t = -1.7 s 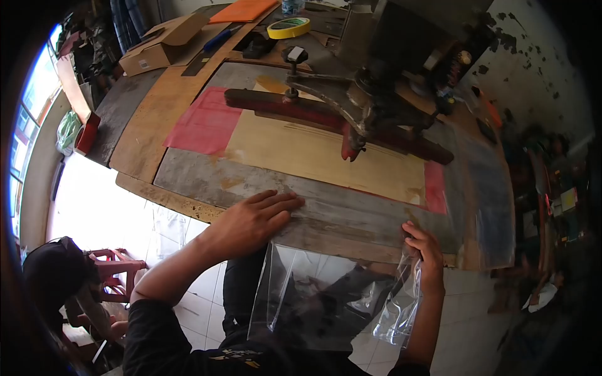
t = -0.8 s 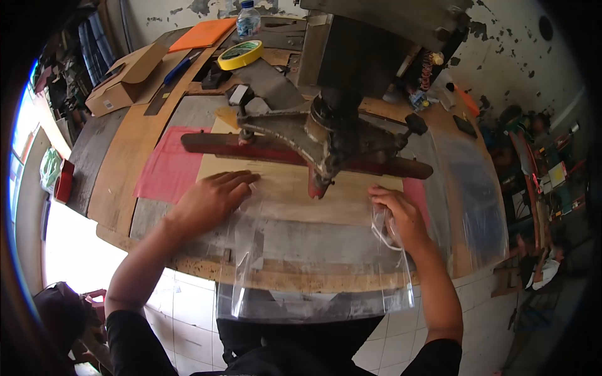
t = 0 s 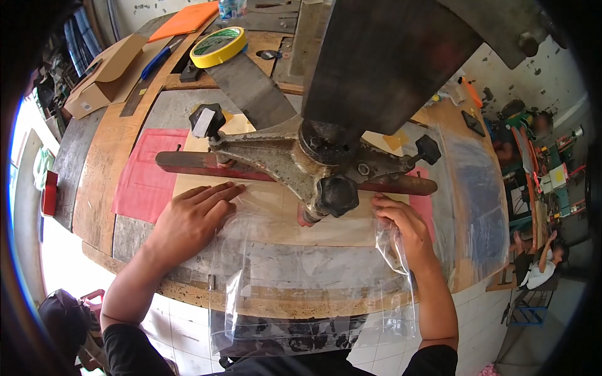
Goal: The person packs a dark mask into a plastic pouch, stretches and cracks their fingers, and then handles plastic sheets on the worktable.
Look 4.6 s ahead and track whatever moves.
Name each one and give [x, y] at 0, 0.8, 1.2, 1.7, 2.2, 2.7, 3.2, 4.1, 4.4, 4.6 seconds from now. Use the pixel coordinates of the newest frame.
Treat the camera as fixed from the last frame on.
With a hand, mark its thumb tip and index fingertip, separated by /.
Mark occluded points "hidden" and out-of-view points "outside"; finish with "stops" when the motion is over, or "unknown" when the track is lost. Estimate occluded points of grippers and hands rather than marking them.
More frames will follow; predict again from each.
clear plastic pouch: [310, 273] [306, 275] [305, 271] [303, 272] [305, 270] [304, 271] [303, 271] [303, 271] [298, 274] [302, 276]
left hand: [231, 214]/[225, 207] [218, 216]/[221, 202] [224, 214]/[219, 206] [220, 215]/[223, 203] [220, 217]/[219, 207] [222, 215]/[222, 206] [220, 215]/[222, 204] [217, 216]/[223, 201] [222, 216]/[226, 205] [225, 211]/[224, 205]

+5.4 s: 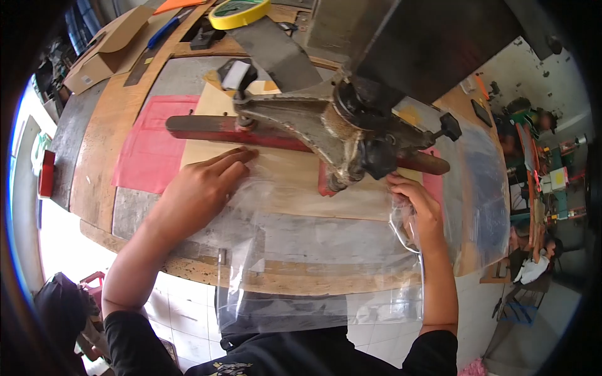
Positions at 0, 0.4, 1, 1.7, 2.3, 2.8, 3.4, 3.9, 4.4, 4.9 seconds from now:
clear plastic pouch: [320, 248] [320, 252] [315, 254] [312, 261] [311, 262] [314, 267] [312, 275] [338, 286] [356, 346] outside
left hand: [237, 181]/[238, 172] [228, 188]/[237, 173] [209, 245]/[227, 223] [206, 249]/[224, 226] [207, 250]/[222, 228] [209, 251]/[220, 233] [210, 250]/[215, 236] [269, 267]/[249, 218] [252, 305]/[191, 275] [313, 371]/outside
right hand: [401, 198]/[396, 188] [404, 201]/[398, 189] [405, 239]/[415, 215] [414, 248]/[421, 234] [411, 250]/[421, 235] [412, 249]/[429, 232] [414, 259]/[412, 253] [417, 278]/[425, 281] [429, 331]/[433, 337] [414, 375]/outside

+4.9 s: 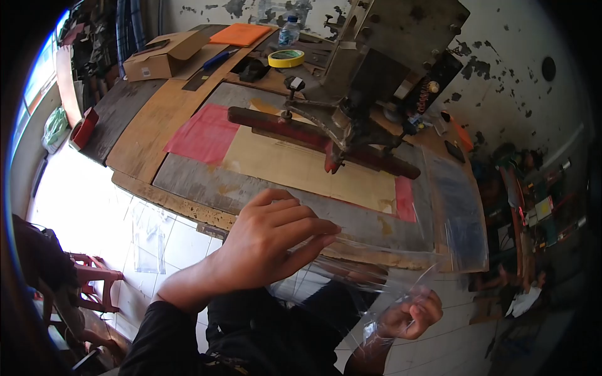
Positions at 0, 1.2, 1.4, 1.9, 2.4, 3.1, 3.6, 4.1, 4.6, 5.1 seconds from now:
clear plastic pouch: [357, 277] [355, 293] [350, 291] [337, 295] [330, 289] [319, 291] [330, 295] [322, 291] [310, 289] [307, 285]
left hand: [325, 240]/[332, 230] [339, 251]/[338, 248] [336, 249]/[334, 245] [314, 285]/[301, 277] [314, 310]/[341, 256] [322, 313]/[336, 270] [327, 310]/[329, 288] [329, 318]/[342, 270] [319, 313]/[327, 276] [322, 318]/[333, 269]
right hand: [408, 306]/[416, 306] [392, 301]/[402, 303] [392, 300]/[398, 300] [378, 303]/[380, 303] [364, 310]/[359, 312] [346, 306]/[350, 293] [353, 307]/[355, 297] [339, 311]/[338, 299] [333, 305]/[334, 296] [324, 304]/[322, 294]

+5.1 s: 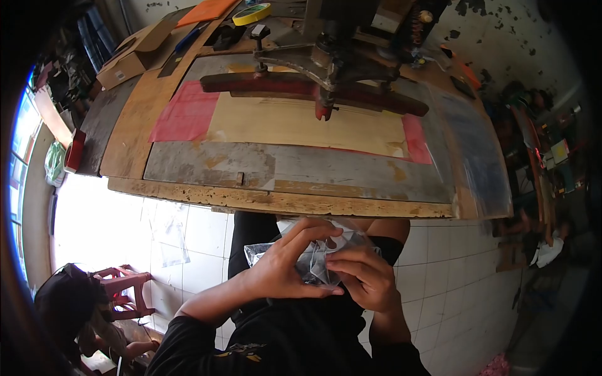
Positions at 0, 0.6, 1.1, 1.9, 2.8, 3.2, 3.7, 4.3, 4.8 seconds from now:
clear plastic pouch: [312, 255] [310, 252] [302, 243] [318, 264] [337, 261] [337, 271] [331, 270] [322, 253] [308, 241]
left hand: [334, 291]/[338, 232] [328, 273]/[327, 222] [252, 247]/[237, 186] [286, 305]/[314, 206] [309, 291]/[335, 206] [315, 301]/[347, 223] [315, 302]/[343, 234] [315, 242]/[321, 211] [299, 202]/[295, 195]
right hand: [336, 274]/[330, 263] [339, 264]/[339, 256] [391, 243]/[381, 243] [337, 289]/[303, 248] [342, 296]/[307, 226] [323, 280]/[307, 244] [339, 287]/[302, 241] [355, 268]/[309, 248] [436, 247]/[422, 243]

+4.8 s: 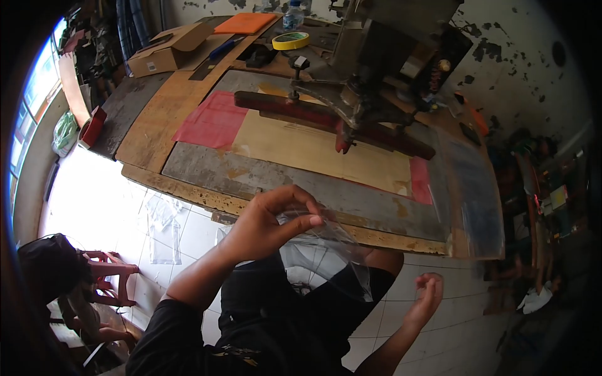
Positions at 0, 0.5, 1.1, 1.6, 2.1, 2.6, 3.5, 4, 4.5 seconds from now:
clear plastic pouch: [320, 256] [313, 272] [338, 265] [349, 257] [356, 252] [358, 247] [343, 187] [399, 289] [401, 285]
left hand: [317, 221]/[313, 215] [329, 258]/[330, 251] [318, 282]/[326, 226] [284, 302]/[275, 212] [296, 236]/[295, 197] [313, 232]/[306, 181] [240, 184]/[235, 144] [328, 257]/[327, 202] [330, 270]/[328, 205]
right hand: [427, 279]/[415, 275] [330, 266]/[341, 244] [386, 250]/[389, 241] [438, 236]/[434, 231] [442, 241]/[439, 232] [440, 235]/[442, 226] [363, 269]/[359, 259] [377, 301]/[361, 256] [396, 301]/[380, 238]

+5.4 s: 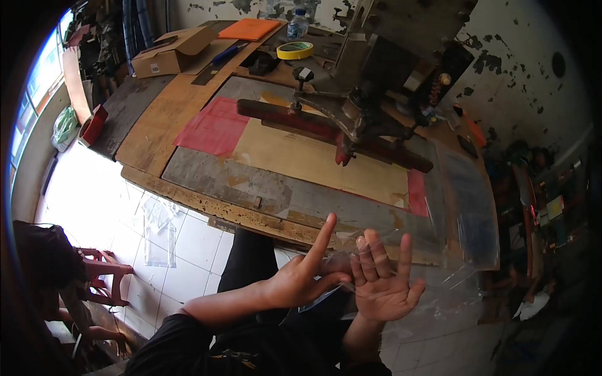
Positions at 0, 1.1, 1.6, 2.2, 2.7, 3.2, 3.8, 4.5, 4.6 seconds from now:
clear plastic pouch: [386, 282] [348, 277] [346, 275] [339, 275] [338, 278] [350, 281] [356, 279] [361, 281] [364, 282]
left hand: [344, 285]/[324, 217] [315, 247]/[329, 228] [321, 278]/[338, 237] [323, 272]/[323, 236] [323, 265]/[318, 237] [322, 246]/[330, 225] [326, 255]/[335, 241] [339, 278]/[347, 241] [339, 281]/[347, 238]
right hand: [426, 279]/[403, 232] [414, 261]/[372, 238] [401, 261]/[385, 233] [391, 284]/[328, 285] [389, 293]/[343, 283] [392, 304]/[347, 295] [409, 283]/[371, 266] [403, 295]/[380, 267] [406, 292]/[383, 264]

